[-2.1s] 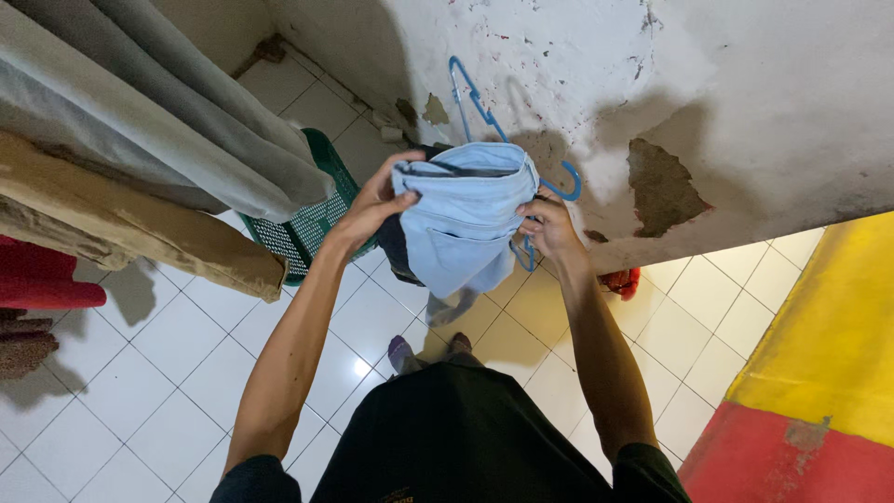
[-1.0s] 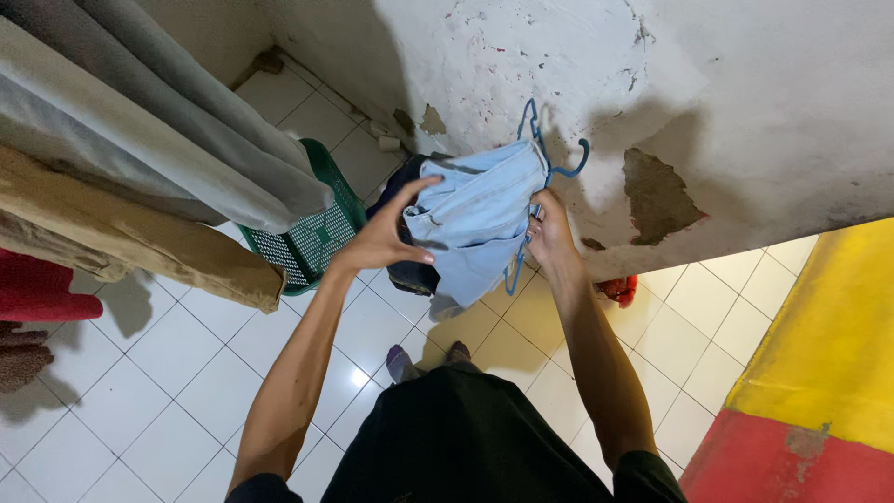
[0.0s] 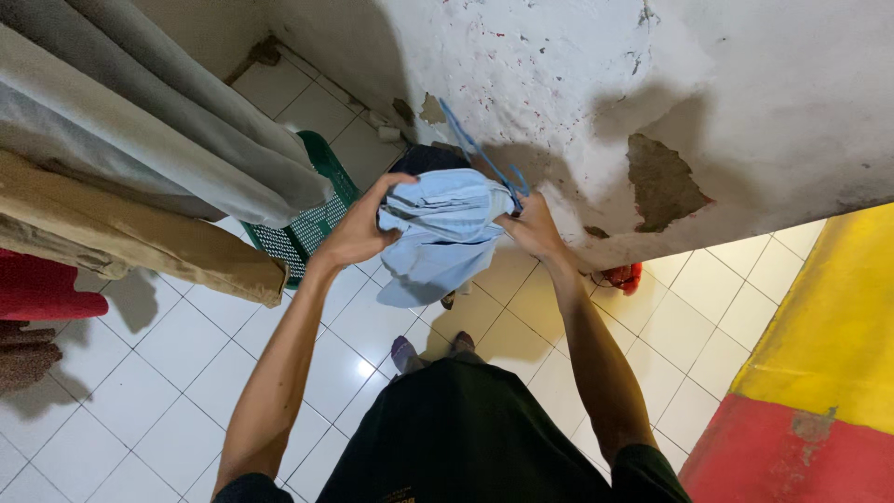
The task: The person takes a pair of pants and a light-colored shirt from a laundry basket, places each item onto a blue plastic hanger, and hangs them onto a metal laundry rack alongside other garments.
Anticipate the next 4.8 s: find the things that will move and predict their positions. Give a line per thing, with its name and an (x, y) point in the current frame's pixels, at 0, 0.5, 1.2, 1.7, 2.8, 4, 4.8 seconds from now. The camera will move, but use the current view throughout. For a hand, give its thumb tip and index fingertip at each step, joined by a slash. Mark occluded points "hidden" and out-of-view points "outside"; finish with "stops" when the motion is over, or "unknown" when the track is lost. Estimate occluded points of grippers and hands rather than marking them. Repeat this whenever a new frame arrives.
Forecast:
light blue denim pants: (443, 228) (450, 229) (426, 217) (422, 207) (371, 231) (336, 226) (320, 234)
blue plastic hanger: (500, 176) (506, 188) (499, 279) (511, 260) (486, 183) (457, 192) (445, 190)
left hand: (401, 237)/(414, 181) (412, 223)/(421, 200) (378, 210)/(380, 192) (371, 210)/(367, 192) (310, 252)/(295, 238) (217, 232)/(210, 245) (191, 251)/(178, 253)
right hand: (493, 216)/(494, 202) (506, 219)/(504, 212) (472, 225)/(465, 239) (462, 216)/(474, 242) (470, 192)/(477, 191) (460, 202)/(454, 199) (441, 198)/(441, 198)

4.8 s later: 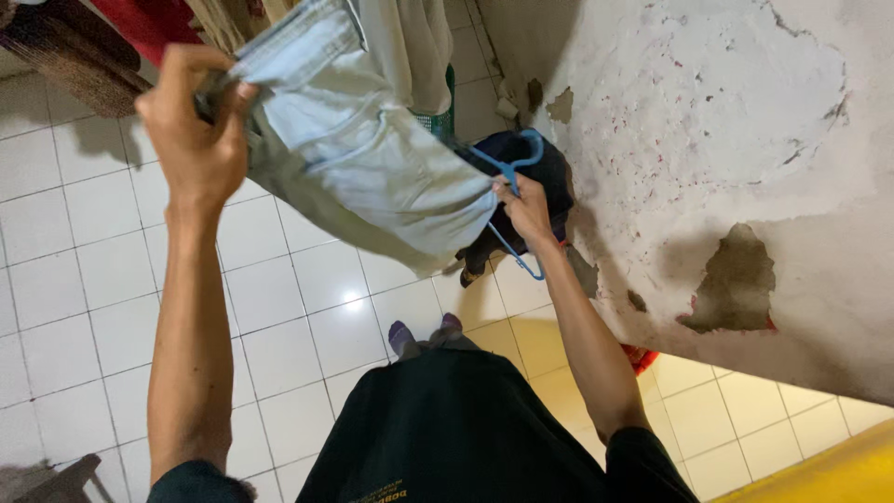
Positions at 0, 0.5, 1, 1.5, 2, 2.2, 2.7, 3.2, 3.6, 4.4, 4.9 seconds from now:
light blue denim pants: (366, 151) (395, 185) (376, 196) (405, 175) (447, 165) (448, 160) (436, 180) (426, 207) (419, 194) (427, 178) (428, 193)
blue plastic hanger: (500, 189) (494, 158) (462, 205) (469, 168) (523, 151) (524, 139) (505, 141) (473, 154) (422, 165) (444, 149) (448, 160)
left hand: (241, 83)/(228, 75) (379, 143)/(371, 126) (347, 136)/(335, 125) (397, 235)/(391, 215) (392, 208)/(390, 197) (390, 208)/(388, 185) (399, 174)/(391, 141) (409, 177)/(376, 145) (373, 175)/(402, 177) (430, 182)/(387, 142) (408, 179)/(401, 168)
right hand: (492, 193)/(492, 194) (460, 185)/(473, 173) (424, 208)/(434, 179) (431, 177)/(433, 155) (485, 143)/(495, 130) (488, 146)/(495, 131) (487, 170)/(486, 155) (518, 157)/(499, 172) (468, 176)/(449, 192) (487, 178)/(467, 183) (487, 182)/(472, 190)

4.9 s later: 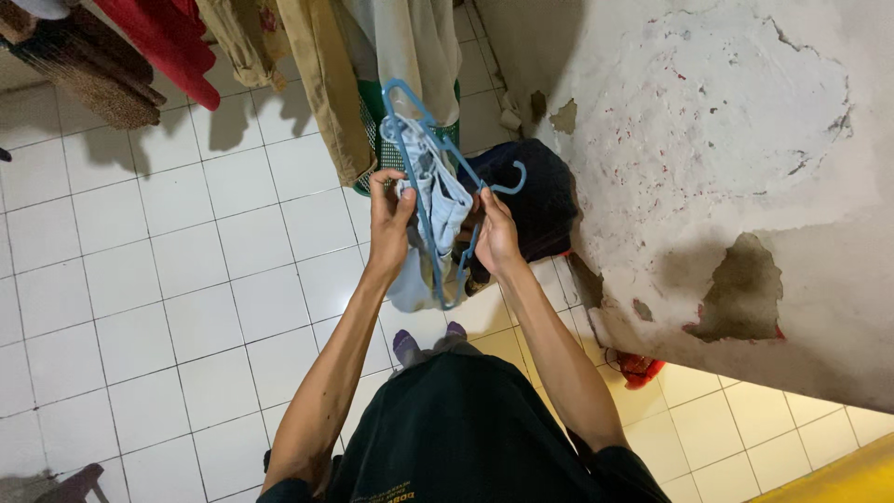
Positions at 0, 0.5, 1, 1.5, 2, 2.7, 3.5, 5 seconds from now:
light blue denim pants: (430, 203) (437, 194) (431, 170) (401, 183) (373, 202) (369, 198) (413, 162) (420, 185)
blue plastic hanger: (450, 170) (472, 159) (480, 161) (470, 175) (447, 190) (452, 183) (469, 157) (473, 152)
left hand: (410, 189)/(403, 178) (434, 197)/(417, 172) (407, 171)/(394, 176) (342, 145)/(344, 146) (295, 158)/(289, 157) (298, 151)/(280, 140) (406, 201)/(356, 164) (437, 241)/(396, 212)
right hand: (488, 192)/(473, 200) (501, 189)/(485, 199) (510, 185)/(492, 194) (478, 202)/(474, 200) (468, 210)/(457, 210) (470, 200)/(455, 197) (466, 161)/(460, 164) (465, 155)/(458, 156)

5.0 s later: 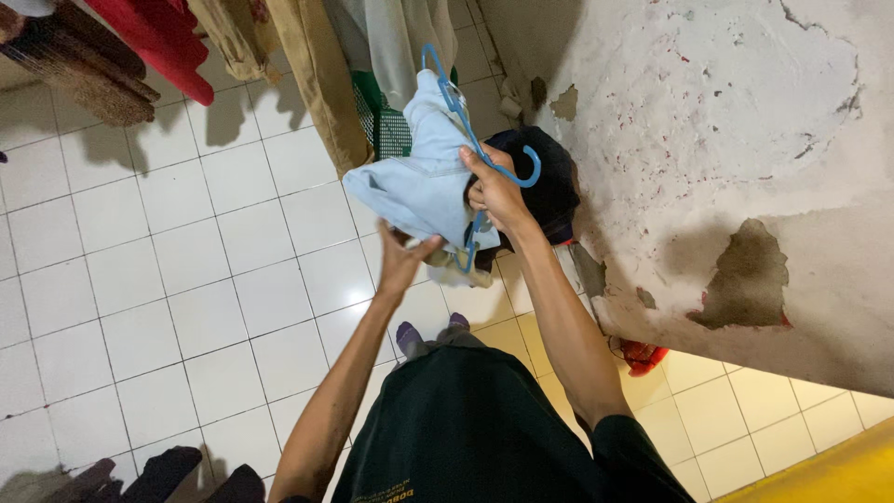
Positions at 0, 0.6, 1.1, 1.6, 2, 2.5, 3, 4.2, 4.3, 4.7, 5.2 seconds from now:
light blue denim pants: (419, 182) (406, 184) (414, 181) (423, 192) (411, 196) (433, 189) (442, 173) (436, 170) (437, 169) (434, 175) (414, 197)
blue plastic hanger: (472, 147) (464, 163) (485, 148) (464, 154) (478, 158) (490, 141) (513, 130) (491, 130) (490, 129) (490, 142) (450, 168)
left hand: (437, 237)/(395, 209) (359, 181)/(372, 202) (388, 224)/(365, 200) (444, 219)/(427, 212) (356, 181)/(354, 166) (401, 251)/(386, 226) (420, 256)/(411, 208) (414, 230)/(377, 220) (417, 229)/(382, 213) (417, 232)/(405, 195) (405, 206)/(391, 189)
right hand: (464, 150)/(457, 152) (460, 169)/(460, 174) (481, 146)/(475, 156) (454, 160)/(448, 169) (478, 160)/(474, 175) (491, 142)/(474, 146) (508, 125)/(493, 124) (481, 126)/(467, 136) (483, 125)/(469, 136) (480, 140)/(478, 157) (443, 174)/(443, 180)

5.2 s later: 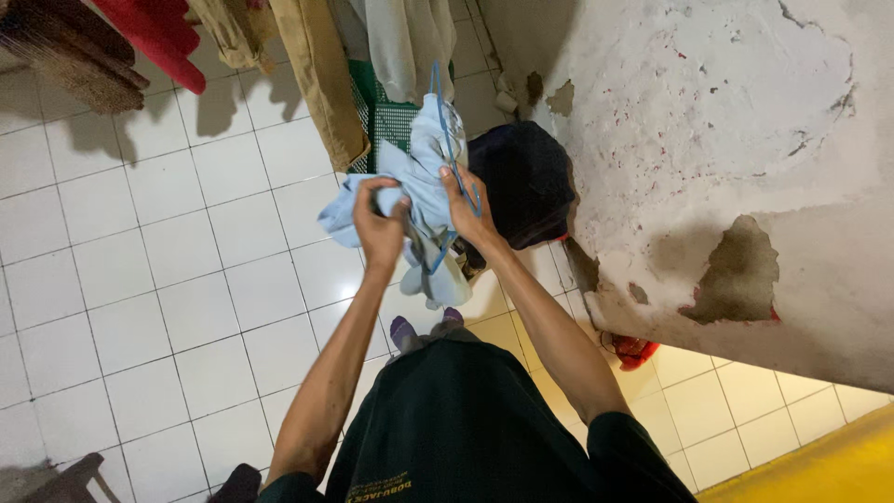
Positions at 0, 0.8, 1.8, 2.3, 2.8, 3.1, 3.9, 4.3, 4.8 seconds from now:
light blue denim pants: (415, 193) (459, 171) (466, 167) (455, 168) (455, 163) (468, 180) (445, 206) (441, 210) (425, 205)
blue plastic hanger: (451, 165) (518, 138) (521, 140) (493, 148) (508, 132) (526, 137) (470, 155) (460, 163) (455, 171)
left hand: (405, 202)/(393, 184) (426, 217)/(401, 181) (414, 213)/(417, 208) (434, 209)/(433, 204) (401, 211)/(405, 203) (377, 195)/(377, 197) (410, 175)/(399, 153) (404, 146)/(402, 140) (386, 139)/(364, 125)
right hand: (445, 171)/(444, 177) (510, 135)/(495, 130) (509, 137)/(495, 136) (483, 144)/(475, 148) (497, 130)/(507, 131) (513, 131)/(518, 154) (477, 166)/(467, 192) (477, 179)/(473, 207) (503, 178)/(494, 195)

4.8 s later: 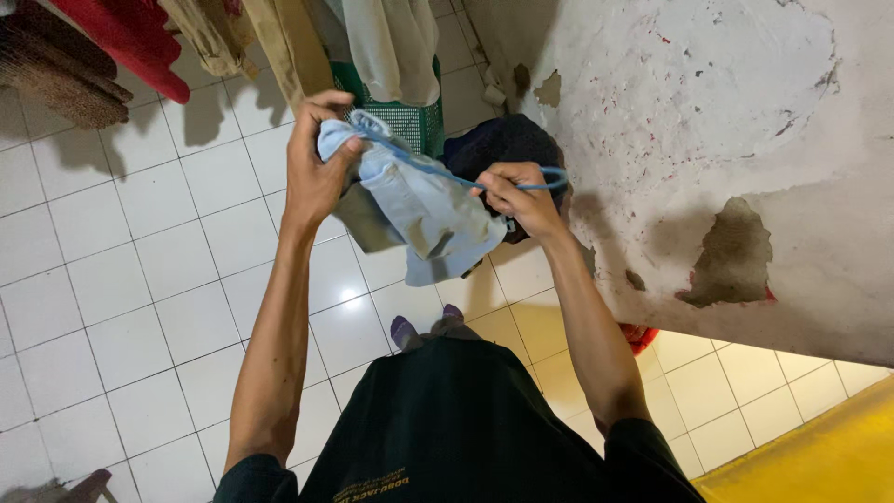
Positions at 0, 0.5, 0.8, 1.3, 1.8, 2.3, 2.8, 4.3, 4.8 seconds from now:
light blue denim pants: (412, 207) (413, 216) (396, 220) (388, 184) (415, 195) (412, 193) (400, 205) (398, 168) (399, 174)
blue plastic hanger: (440, 170) (464, 161) (470, 163) (436, 108) (459, 119) (457, 134) (459, 159) (482, 125) (473, 140)
left hand: (366, 143)/(343, 130) (414, 165)/(396, 153) (417, 152)/(398, 139) (312, 114)/(301, 115) (334, 130)/(307, 117) (345, 148)/(329, 120) (358, 157)/(335, 106) (326, 153)/(322, 154) (299, 139)/(310, 128)
right hand: (490, 174)/(482, 192) (493, 174)/(485, 169) (457, 231)/(453, 210) (487, 186)/(497, 190) (515, 169)/(521, 173) (512, 182)/(523, 184) (498, 188)/(489, 201) (523, 161)/(506, 169) (503, 176)/(491, 187)

